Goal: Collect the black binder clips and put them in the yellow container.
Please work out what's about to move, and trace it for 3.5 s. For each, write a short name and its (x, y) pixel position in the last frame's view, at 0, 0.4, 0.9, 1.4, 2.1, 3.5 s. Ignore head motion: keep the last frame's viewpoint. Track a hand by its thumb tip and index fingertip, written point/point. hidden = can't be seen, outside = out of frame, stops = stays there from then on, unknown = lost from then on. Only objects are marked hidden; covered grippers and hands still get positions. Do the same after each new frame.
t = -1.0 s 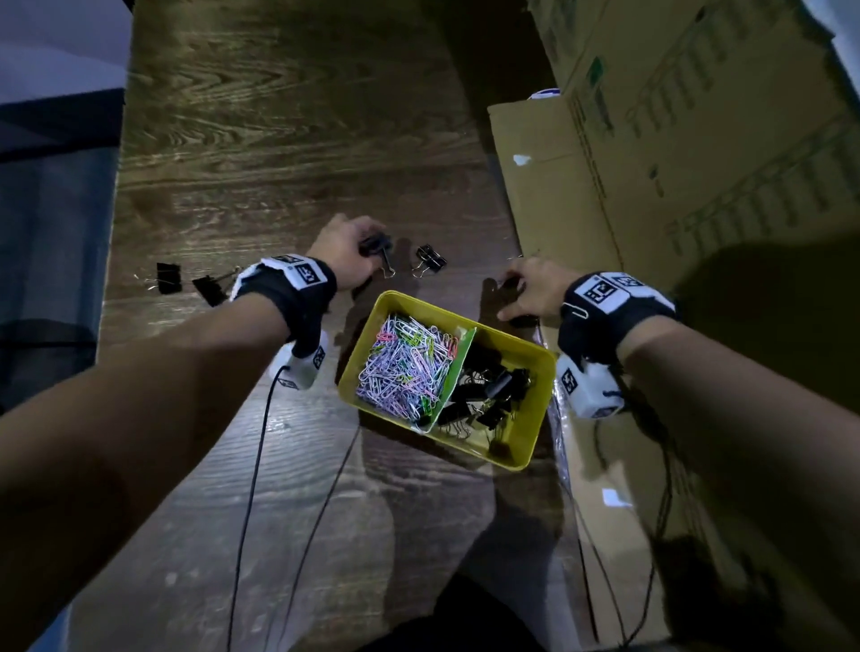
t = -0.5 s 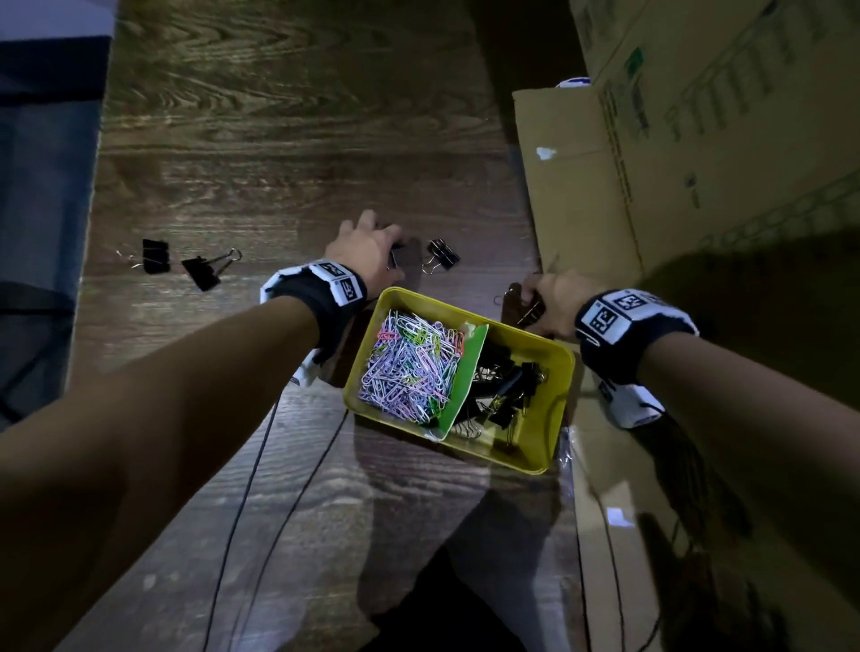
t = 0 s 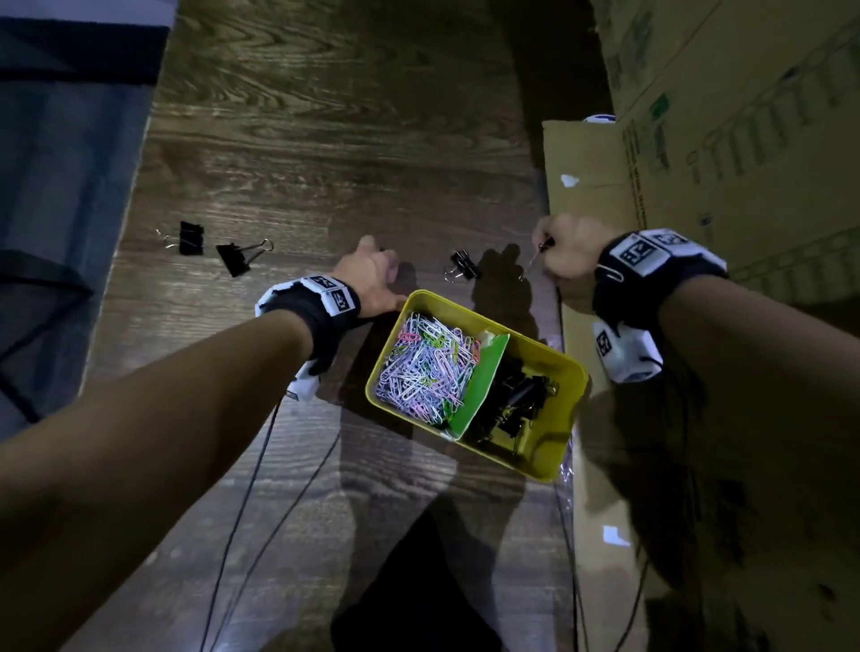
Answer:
black binder clip: (369, 280) (326, 298) hidden hidden hidden hidden
black binder clip: (544, 246) (459, 233) hidden hidden hidden hidden
black binder clip: (464, 265) (464, 265) (464, 265) (414, 304) (255, 256) hidden
black binder clip: (234, 258) (234, 258) (237, 254) (251, 272) hidden hidden
left hand: (409, 298)/(388, 288) (329, 286)/(332, 261) (265, 263)/(226, 234) (266, 277)/(247, 265) (196, 212)/(179, 206) (566, 399)/(570, 386)
right hand: (551, 260)/(537, 256) (463, 247)/(456, 243) (386, 295)/(425, 261) (392, 268)/(392, 262) (269, 238)/(230, 244) (604, 334)/(564, 348)

